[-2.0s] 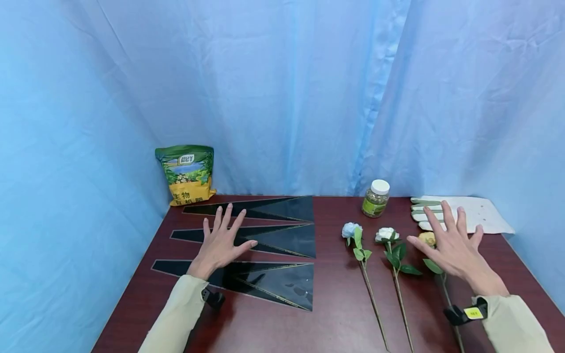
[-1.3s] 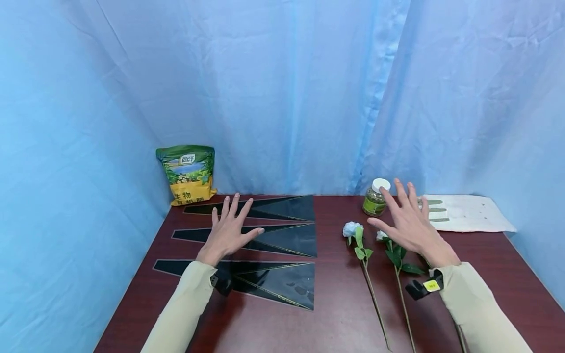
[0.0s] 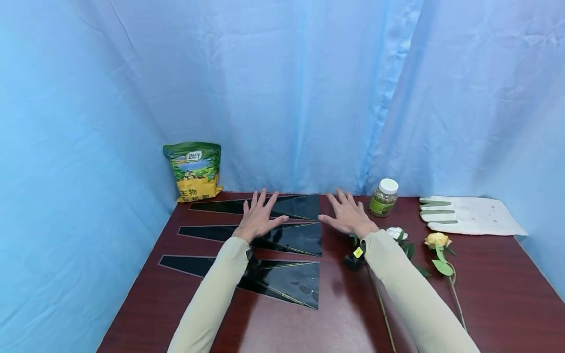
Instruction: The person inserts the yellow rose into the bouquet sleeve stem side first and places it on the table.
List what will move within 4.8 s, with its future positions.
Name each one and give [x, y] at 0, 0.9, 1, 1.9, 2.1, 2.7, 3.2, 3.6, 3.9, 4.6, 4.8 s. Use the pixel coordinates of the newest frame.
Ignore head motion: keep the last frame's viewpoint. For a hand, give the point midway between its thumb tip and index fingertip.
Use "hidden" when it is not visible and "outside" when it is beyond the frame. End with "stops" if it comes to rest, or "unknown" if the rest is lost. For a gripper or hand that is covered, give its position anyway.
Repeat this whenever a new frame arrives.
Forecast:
black tapered bouquet sleeve: [275, 206] [275, 206] [275, 206] [254, 199] [251, 198] [250, 200] [247, 200] [250, 201] [252, 200] stops

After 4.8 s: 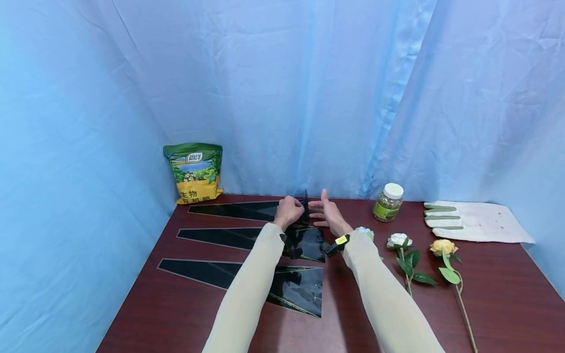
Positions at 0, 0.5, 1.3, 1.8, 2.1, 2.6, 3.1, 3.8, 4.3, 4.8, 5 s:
right hand: [320, 197] [316, 200] [311, 204] [312, 203] [316, 202] [319, 205] [320, 207] [322, 208] [322, 209] [322, 205] [326, 200]

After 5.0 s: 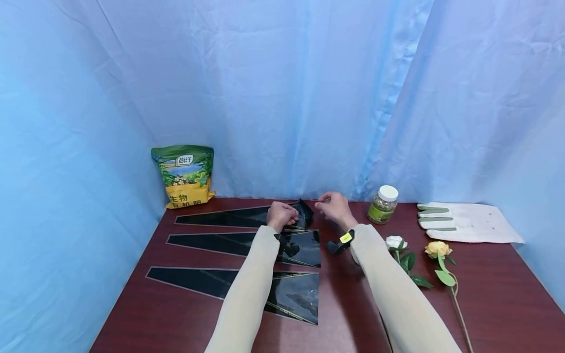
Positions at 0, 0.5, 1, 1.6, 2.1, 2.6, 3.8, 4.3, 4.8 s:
light blue rose: [367, 242] [367, 242] [367, 242] [367, 242] [367, 242] [367, 242] [374, 266] [384, 249] [398, 231]
right hand: [321, 203] [339, 191] [368, 200] [392, 234] [389, 265] [381, 281] [376, 289] [384, 272] [390, 252]

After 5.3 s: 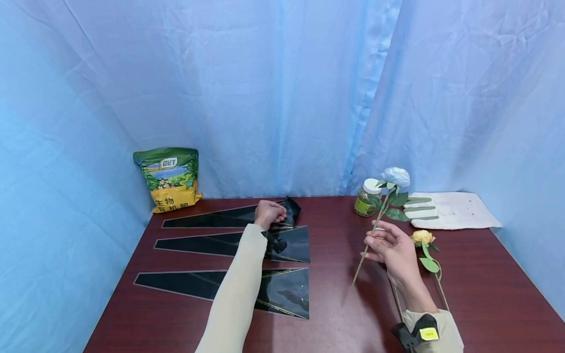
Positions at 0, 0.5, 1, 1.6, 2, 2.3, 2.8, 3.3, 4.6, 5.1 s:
light blue rose: [382, 210] [385, 203] [380, 194] [374, 186] [366, 181] [358, 179] [351, 176] [342, 175] [335, 181] [329, 183]
left hand: [290, 210] [290, 210] [290, 210] [290, 210] [290, 210] [290, 210] [291, 209] [294, 206] [299, 199] [299, 198]
right hand: [371, 230] [371, 219] [364, 210] [357, 199] [351, 192] [343, 188] [335, 185] [328, 185] [327, 186] [322, 186]

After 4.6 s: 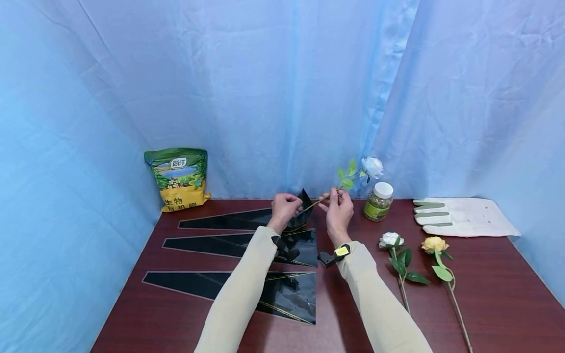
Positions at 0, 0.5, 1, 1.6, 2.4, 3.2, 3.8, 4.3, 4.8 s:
light blue rose: [343, 184] [338, 186] [335, 189] [335, 192] [331, 193] [331, 194] [322, 197] stops
right hand: [335, 189] [330, 189] [327, 193] [327, 195] [325, 195] [337, 194] [326, 198] [327, 198] [322, 200]

